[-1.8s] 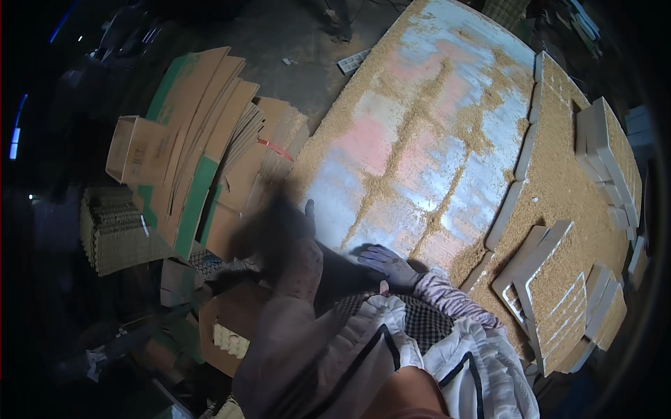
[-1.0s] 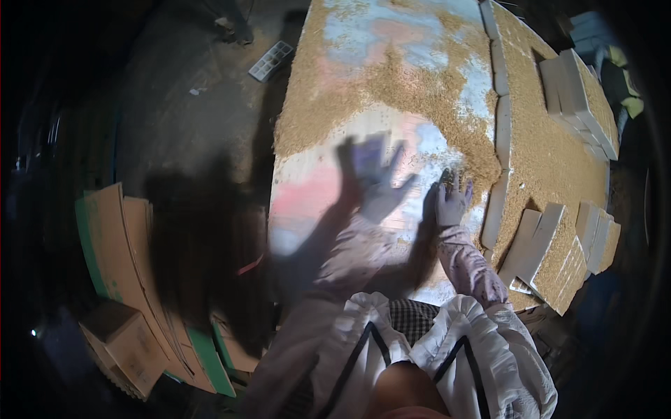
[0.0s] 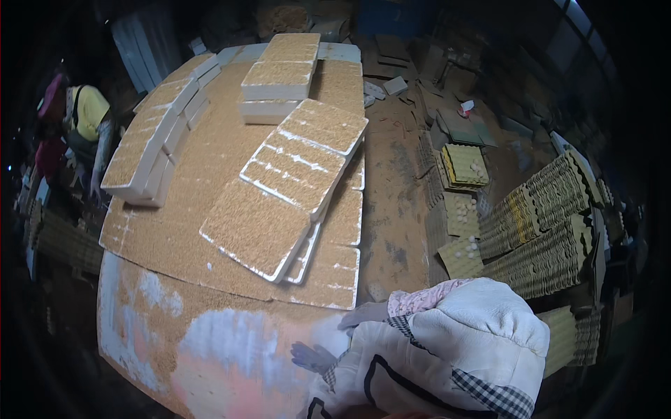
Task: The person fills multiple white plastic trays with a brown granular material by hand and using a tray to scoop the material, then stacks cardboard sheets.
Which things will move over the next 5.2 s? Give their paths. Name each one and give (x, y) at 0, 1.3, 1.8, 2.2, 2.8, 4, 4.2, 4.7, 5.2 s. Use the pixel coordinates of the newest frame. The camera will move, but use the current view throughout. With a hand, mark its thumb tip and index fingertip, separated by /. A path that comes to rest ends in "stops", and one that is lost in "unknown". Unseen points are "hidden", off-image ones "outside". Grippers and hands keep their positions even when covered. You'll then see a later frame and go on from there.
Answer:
thick pile of flattened cardboard sheets: (392, 48) (392, 48) (392, 48) (392, 48) (392, 48) (390, 45) (391, 35) (391, 26) (387, 23)
left hand: (301, 342)/(284, 338) (365, 137)/(356, 138) (365, 92)/(358, 94) (348, 50)/(339, 50) (334, 26)/(327, 19) (335, 31)/(329, 21) stops
right hand: (353, 332)/(342, 324) (439, 137)/(438, 140) (402, 72)/(401, 73) (415, 73)/(416, 76) (396, 55)/(395, 54) (397, 47)/(395, 50) (396, 36)/(397, 37) (393, 18)/(394, 22) (390, 20)/(398, 15)

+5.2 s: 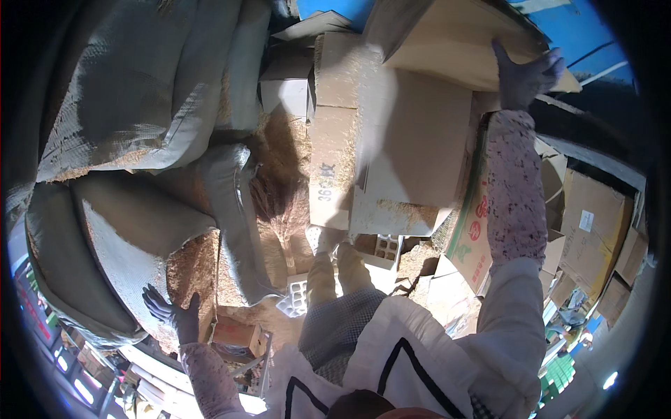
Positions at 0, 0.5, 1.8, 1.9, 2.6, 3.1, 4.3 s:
stack of large flattened cardboard sheets: (417, 141) (417, 141) (424, 144) (423, 143) (435, 140) (441, 138) (395, 148)
thick pile of flattened cardboard sheets: (467, 44) (457, 75) (459, 66) (457, 64) (461, 75) (466, 77) (465, 120)
left hand: (195, 291)/(148, 288) (199, 290)/(152, 288) (406, 170)/(393, 156) (408, 170)/(395, 156) (407, 157)/(396, 150) (415, 156)/(408, 148) (413, 117)/(432, 111)
right hand: (490, 41)/(547, 45) (460, 155)/(482, 127) (499, 107)/(489, 96) (499, 104)/(489, 94) (498, 110)/(488, 101) (501, 114)/(490, 103) (515, 176)/(506, 167)

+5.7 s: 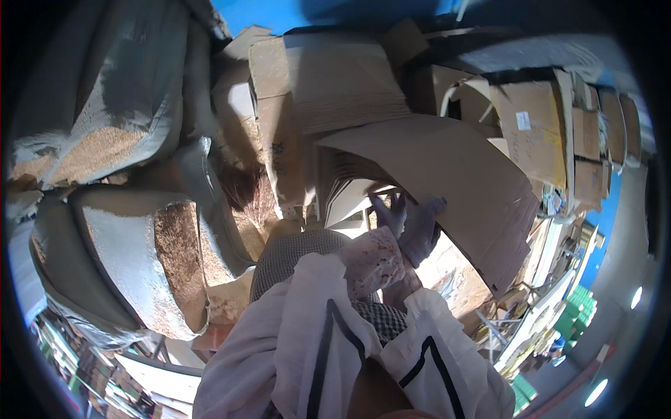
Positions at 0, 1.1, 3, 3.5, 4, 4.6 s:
stack of large flattened cardboard sheets: (440, 173) (505, 352) (298, 405) (296, 408) (296, 416) (297, 410)
left hand: (436, 196)/(438, 189) (342, 243)/(359, 292) (335, 403)/(334, 401) (357, 415)/(349, 412) outside/(346, 418) outside/(332, 414)
right hand: (383, 246)/(408, 225) (448, 359)/(462, 362) (284, 388)/(286, 384) (284, 390)/(280, 384) (293, 392)/(289, 391) (281, 374)/(279, 368)

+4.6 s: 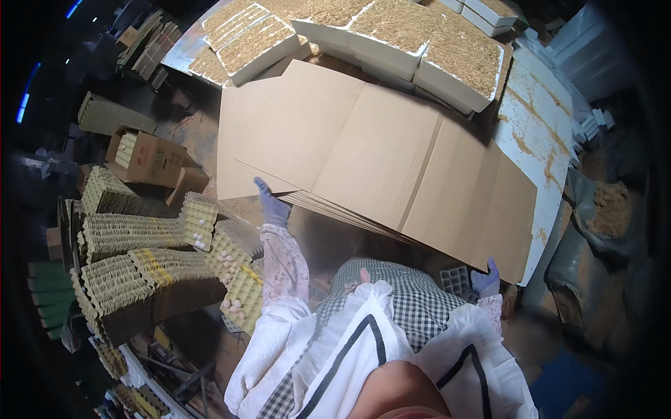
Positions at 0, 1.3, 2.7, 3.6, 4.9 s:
stack of large flattened cardboard sheets: (377, 162) (374, 164) (378, 140) (413, 166) (416, 167)
bundle of small cardboard pieces: hidden hidden hidden (246, 103) outside
left hand: (255, 181)/(270, 173) (268, 192)/(258, 193) (272, 134)/(290, 130) (196, 107)/(206, 87) (284, 114)/(286, 115)
right hand: (489, 259)/(484, 255) (478, 246)/(501, 248) (401, 221)/(387, 179) (381, 233)/(379, 201) (387, 146)/(407, 131)

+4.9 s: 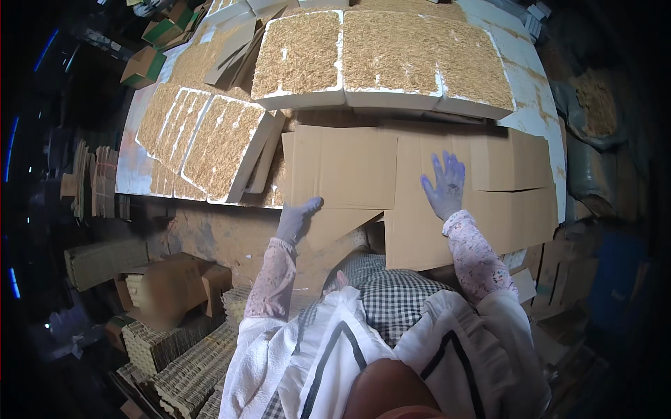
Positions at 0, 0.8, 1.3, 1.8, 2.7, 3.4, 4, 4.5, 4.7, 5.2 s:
stack of large flattened cardboard sheets: (461, 189) (467, 193) (474, 193) (489, 196) (506, 198) (504, 187) (507, 188) (520, 182) (533, 180) (504, 173)
bundle of small cardboard pieces: (341, 170) (348, 179) (308, 140) (254, 48) stops
bundle of small cardboard pieces: hidden hidden hidden hidden hidden hidden hidden (450, 189) (431, 157) (344, 10)
left hand: (315, 197)/(313, 193) (325, 198)/(329, 215) (271, 178)/(271, 174) (370, 177)/(365, 135) (444, 254)/(461, 230) (439, 224)/(448, 205) (430, 232)/(447, 209) (430, 209)/(421, 185) (392, 186)/(383, 164) (359, 20)/outside
right hand: (426, 178)/(438, 156) (424, 178)/(436, 155) (427, 177)/(440, 156) (467, 261)/(481, 226) (499, 247)/(495, 225) (506, 223)/(493, 207) (500, 227)/(491, 210) (512, 224)/(509, 200) (515, 213)/(513, 191) (514, 208)/(511, 184)

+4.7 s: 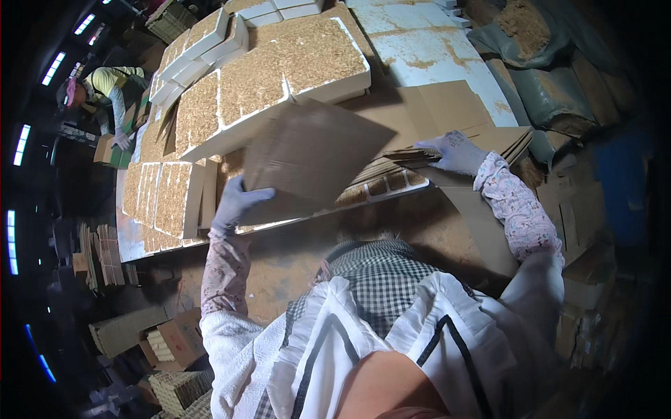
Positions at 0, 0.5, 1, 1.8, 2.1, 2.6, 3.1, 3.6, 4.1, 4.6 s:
stack of large flattened cardboard sheets: (419, 120) (385, 130) (373, 135) (391, 129) (350, 142) stops
bundle of small cardboard pieces: (315, 152) (197, 80) stops
bundle of long cardboard strips: hidden hidden (470, 144) hidden (573, 131) (360, 69) (326, 86) (310, 208) (329, 235) (426, 219)
left hand: (268, 190)/(264, 177) (195, 86)/(179, 78) (390, 184)/(383, 142) (397, 181)/(387, 134) (502, 165)/(500, 99) (312, 84)/(308, 80) (224, 171)/(158, 67) (273, 255)/(271, 165) (284, 269)/(281, 242) (228, 305)/(226, 285)
right hand: (428, 164)/(416, 144) (427, 159)/(416, 138) (495, 131)/(498, 119) unknown

